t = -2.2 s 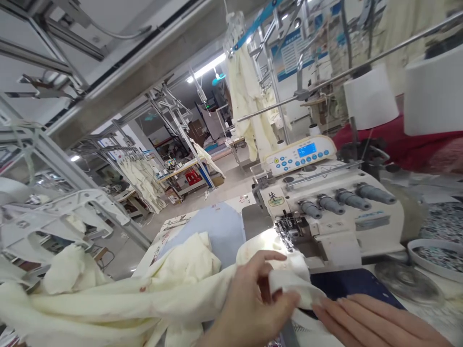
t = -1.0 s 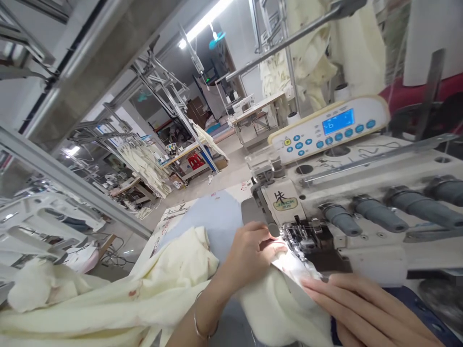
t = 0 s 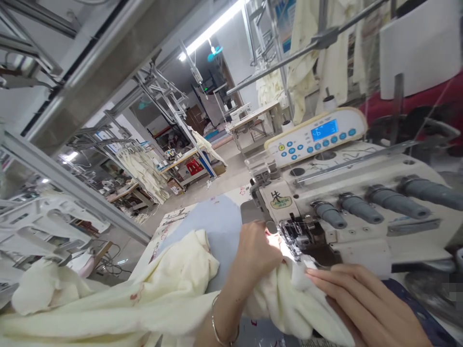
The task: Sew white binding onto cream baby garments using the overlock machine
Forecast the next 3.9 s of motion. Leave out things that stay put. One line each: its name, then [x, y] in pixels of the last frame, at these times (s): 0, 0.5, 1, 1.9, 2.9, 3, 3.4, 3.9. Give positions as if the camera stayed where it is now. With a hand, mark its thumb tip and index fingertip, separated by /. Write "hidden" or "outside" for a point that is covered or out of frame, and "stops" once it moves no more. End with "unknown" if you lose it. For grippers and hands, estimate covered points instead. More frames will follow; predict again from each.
cream baby garment: [174, 294] [175, 289] [157, 287] [131, 313] [175, 327] [178, 329] [176, 329] [178, 336]
white binding strip: [297, 267] [298, 269] [290, 259] [294, 273] [298, 286] [298, 286] [304, 284] [306, 288]
left hand: [271, 242]/[270, 242] [260, 267]/[265, 240] [274, 257]/[281, 253] [272, 279]/[288, 276] [279, 312]/[273, 296] [282, 324]/[272, 302] [281, 336]/[270, 302] outside/[271, 317]
right hand: [330, 298]/[312, 281] [332, 289]/[325, 294] [320, 284]/[308, 277] [333, 302]/[305, 278] [339, 316]/[304, 279] [338, 315]/[303, 275] [312, 315]/[316, 299] outside/[317, 333]

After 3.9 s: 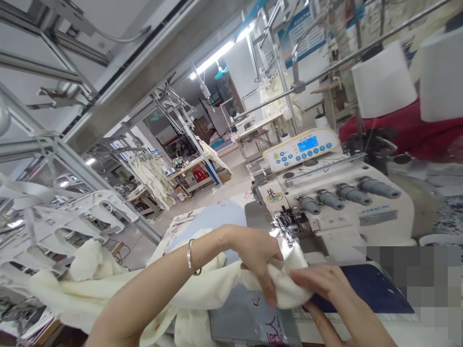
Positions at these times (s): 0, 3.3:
cream baby garment: [199, 289] [188, 274]
left hand: [277, 308]/[267, 281] [292, 298]/[297, 301]
right hand: [311, 296]/[298, 284] [317, 290]/[293, 274]

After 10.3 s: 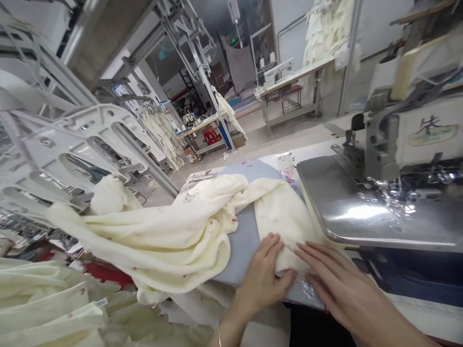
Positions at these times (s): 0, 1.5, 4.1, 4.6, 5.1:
cream baby garment: [195, 222] [284, 191] [248, 207] [229, 204] [214, 203]
left hand: [293, 270]/[289, 243] [356, 236]/[428, 229] [379, 205]/[371, 197] [342, 195]/[357, 182] [359, 247]/[360, 237]
right hand: [313, 271]/[297, 251] outside unknown

